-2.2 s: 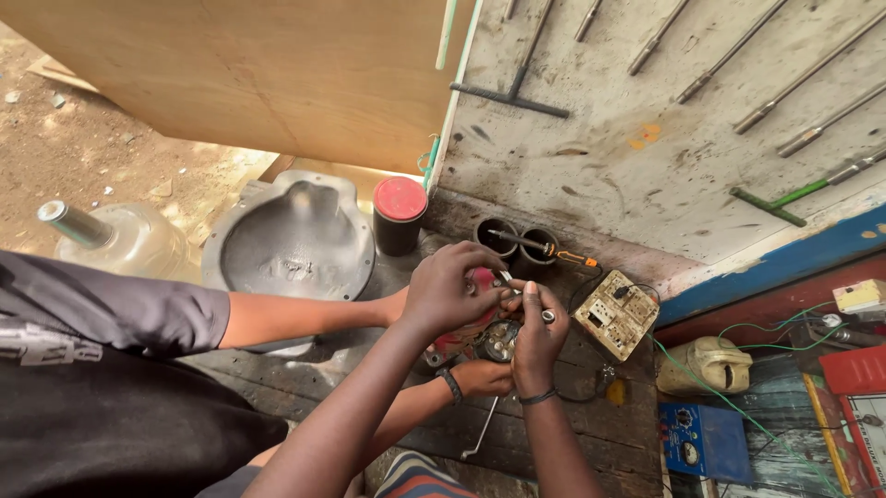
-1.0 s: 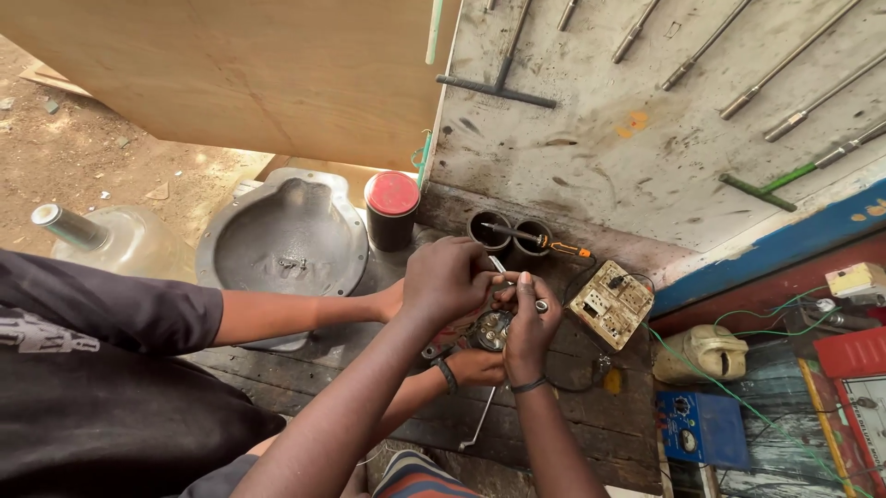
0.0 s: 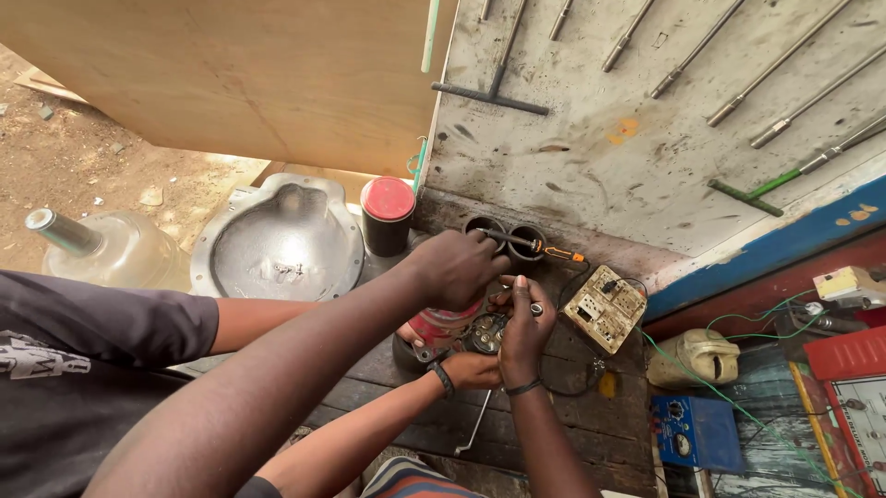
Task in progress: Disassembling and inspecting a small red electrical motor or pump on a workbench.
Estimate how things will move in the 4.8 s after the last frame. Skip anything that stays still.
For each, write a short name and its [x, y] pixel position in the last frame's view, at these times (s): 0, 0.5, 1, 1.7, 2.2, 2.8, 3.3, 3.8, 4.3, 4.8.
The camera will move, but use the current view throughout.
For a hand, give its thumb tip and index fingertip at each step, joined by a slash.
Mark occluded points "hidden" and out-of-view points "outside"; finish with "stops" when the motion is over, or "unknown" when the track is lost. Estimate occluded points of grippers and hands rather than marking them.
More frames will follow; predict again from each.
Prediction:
silver ring spanner: [515, 288] [515, 287] [516, 287] [514, 290] [513, 290] [506, 285] [504, 269] [456, 272] [482, 286] [502, 330]
red electric motor: [446, 318] [446, 318] [446, 318] [446, 318] [446, 318] [446, 318] [446, 318] [446, 318] [446, 318] [441, 299]
left hand: [490, 288]/[487, 263] [497, 283]/[468, 279] [492, 288]/[471, 273] [490, 285]/[468, 279] [505, 273]/[474, 269] [495, 366]/[485, 355] [489, 346]/[475, 348] [428, 285]/[427, 268] [286, 271]/[290, 265] [411, 277]/[410, 281]
right hand: [522, 277]/[501, 280] [525, 278]/[503, 280] [526, 279]/[505, 281] [522, 280]/[501, 283] [522, 278]/[503, 281] [477, 287]/[483, 278] [483, 277]/[488, 267] [447, 274]/[446, 268] [540, 269]/[491, 280] [588, 338]/[521, 347]

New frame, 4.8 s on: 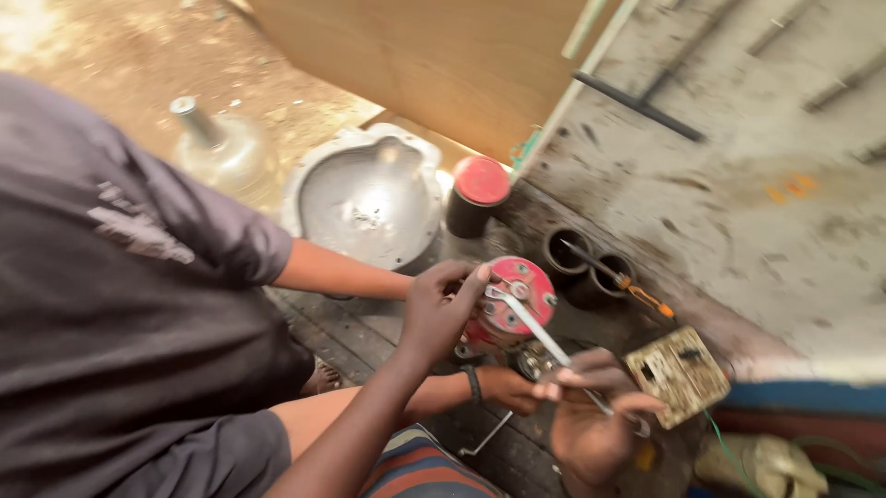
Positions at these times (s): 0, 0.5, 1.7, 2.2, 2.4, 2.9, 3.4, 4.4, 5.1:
silver ring spanner: [561, 356] [520, 352] [558, 326] [484, 218] [457, 257] [565, 326] [427, 261] [467, 329] [461, 275]
left hand: [482, 266]/[478, 269] [486, 265]/[492, 259] [485, 281]/[491, 276] [486, 289]/[492, 269] [481, 300]/[486, 275] [488, 293]/[495, 281] [496, 301]/[501, 285] [483, 306]/[498, 288] [493, 301]/[499, 279]
right hand: [659, 403]/[576, 381] [549, 404]/[523, 377] [667, 328]/[624, 367] [471, 154]/[470, 152] [360, 198]/[365, 194] [630, 339]/[624, 348] [342, 238]/[343, 239] [381, 397]/[375, 374] [378, 264]/[386, 256]

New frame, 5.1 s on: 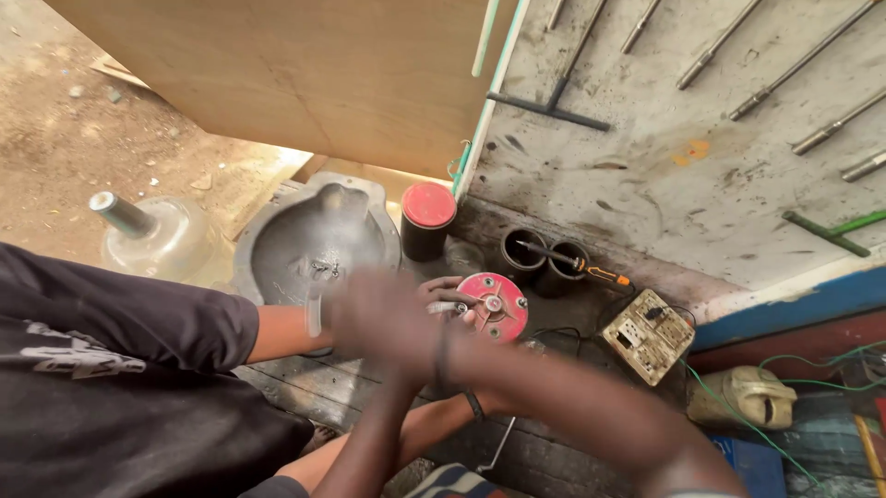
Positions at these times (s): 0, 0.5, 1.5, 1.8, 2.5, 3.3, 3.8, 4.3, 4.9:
silver ring spanner: [432, 307] [530, 287] [528, 274] [445, 245] [524, 264] [538, 293] [425, 355] [474, 238] [538, 337]
left hand: [468, 324]/[468, 301] [464, 316]/[459, 301] [475, 317]/[465, 302] [475, 312]/[461, 304] [467, 313]/[461, 293] [472, 314]/[460, 300] stops
right hand: [350, 319]/[356, 309] [558, 255]/[553, 257] [560, 224]/[551, 255] [405, 204]/[417, 205] [545, 216]/[546, 236] [585, 269]/[581, 280] [363, 414]/[362, 403] [476, 187]/[470, 190] [585, 334]/[573, 340]

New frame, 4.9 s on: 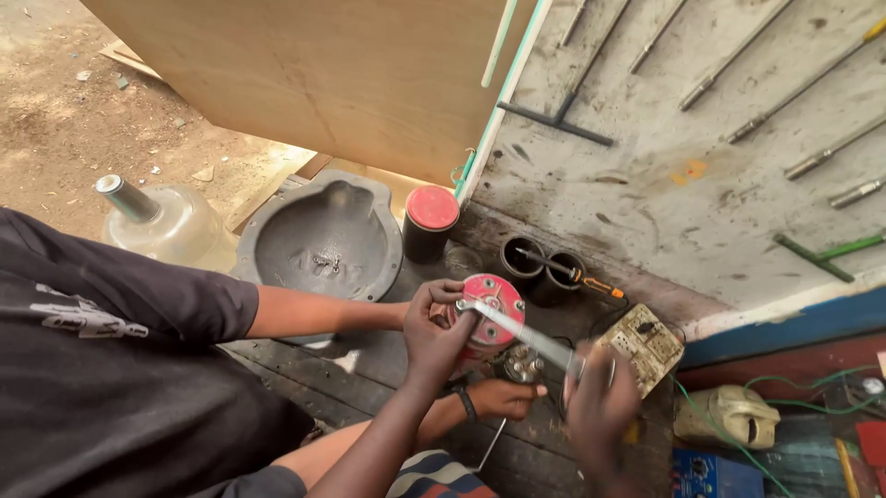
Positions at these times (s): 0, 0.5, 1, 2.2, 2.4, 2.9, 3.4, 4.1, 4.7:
silver ring spanner: [533, 339] [579, 267] [542, 399] hidden hidden hidden hidden hidden hidden
long through bolt: hidden hidden [464, 300] [490, 277] [491, 275] [488, 276] [493, 272] [412, 226] [388, 229]
left hand: [472, 309]/[455, 300] [477, 311]/[485, 293] [477, 306]/[463, 299] [488, 288]/[478, 279] [489, 284]/[482, 276] [467, 311]/[461, 298] [473, 302]/[471, 293] [418, 346]/[411, 336] [450, 350]/[432, 334]
right hand: [580, 339]/[567, 345] [667, 253]/[634, 272] [568, 394]/[548, 402] [480, 305]/[479, 283] [465, 306]/[475, 286] [474, 295]/[476, 287] [486, 290]/[491, 268] [402, 238]/[408, 226] [382, 240]/[367, 229]

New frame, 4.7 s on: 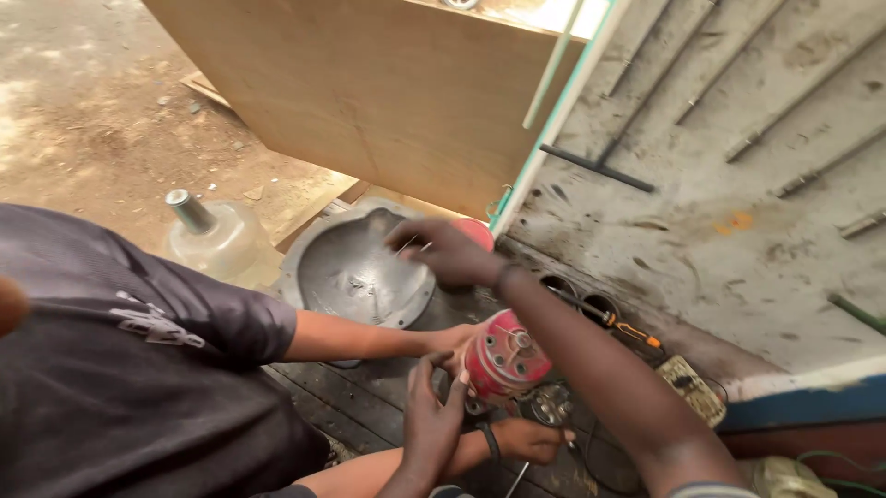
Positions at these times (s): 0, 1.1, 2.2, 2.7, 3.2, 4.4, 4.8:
long through bolt: [414, 250] [357, 284] stops
left hand: [465, 375]/[449, 357] [524, 393]/[512, 295] [498, 419]/[497, 409] [540, 461]/[540, 455] [524, 457]/[525, 457] [486, 372]/[502, 293] [481, 364]/[503, 284]
right hand: [407, 261]/[393, 249] [523, 392]/[550, 349] outside outside outside outside [585, 389]/[582, 400]

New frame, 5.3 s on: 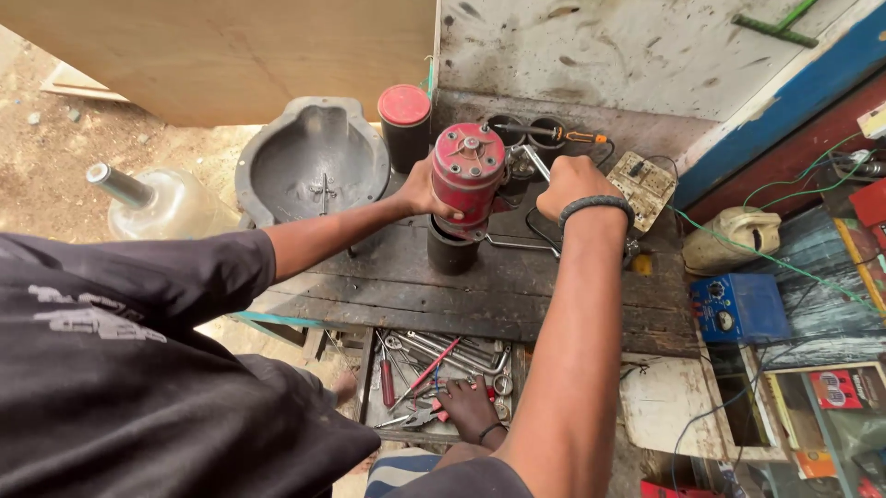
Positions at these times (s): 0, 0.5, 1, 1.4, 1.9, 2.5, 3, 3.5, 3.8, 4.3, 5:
wooden tool drawer: [440, 385] [430, 395] [434, 400] [424, 400] [429, 413] [419, 419] [418, 411] stops
left hand: [460, 216]/[459, 144] [535, 225]/[529, 226] [403, 379]/[405, 378] [362, 430]/[356, 431] [367, 457]/[366, 460] [364, 475]/[358, 475] outside outside outside [363, 476]/[361, 473] [328, 477]/[335, 471]
right hand: [563, 197]/[561, 187] [523, 260]/[518, 247] [476, 419]/[474, 390] [501, 431]/[515, 434] [507, 457]/[522, 460] [490, 435]/[504, 434] [432, 406]/[456, 354] [466, 346]/[462, 333] [467, 339]/[467, 340] [444, 375]/[447, 380] [437, 394]/[444, 372]

